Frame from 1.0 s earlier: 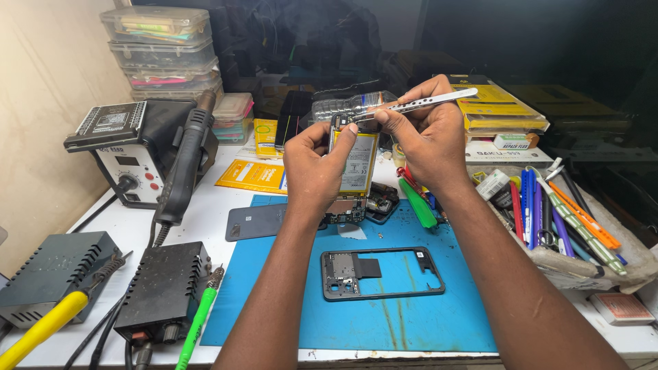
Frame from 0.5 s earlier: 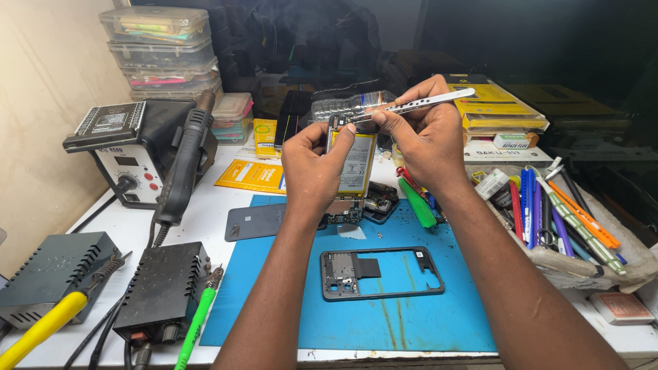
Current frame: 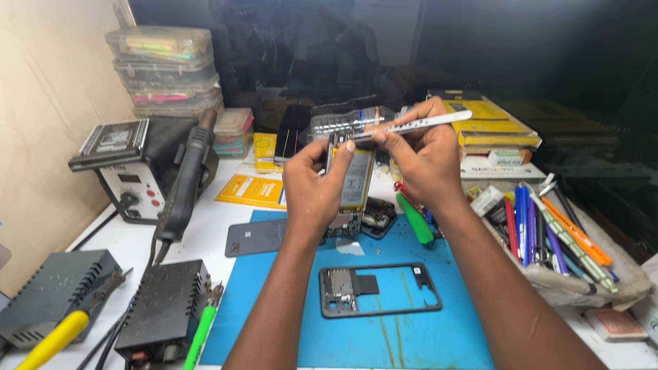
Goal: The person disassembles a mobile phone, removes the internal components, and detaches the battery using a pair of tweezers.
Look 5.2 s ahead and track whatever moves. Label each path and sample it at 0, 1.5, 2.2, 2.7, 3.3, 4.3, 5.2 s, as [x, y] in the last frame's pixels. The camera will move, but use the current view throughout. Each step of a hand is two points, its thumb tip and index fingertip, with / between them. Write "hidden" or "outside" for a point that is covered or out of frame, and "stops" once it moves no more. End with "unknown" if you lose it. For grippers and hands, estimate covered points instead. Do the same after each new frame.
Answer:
right hand: [381, 131]/[402, 122] [393, 120]/[410, 114] [387, 124]/[404, 117] [381, 128]/[400, 121] [388, 125]/[405, 119] stops

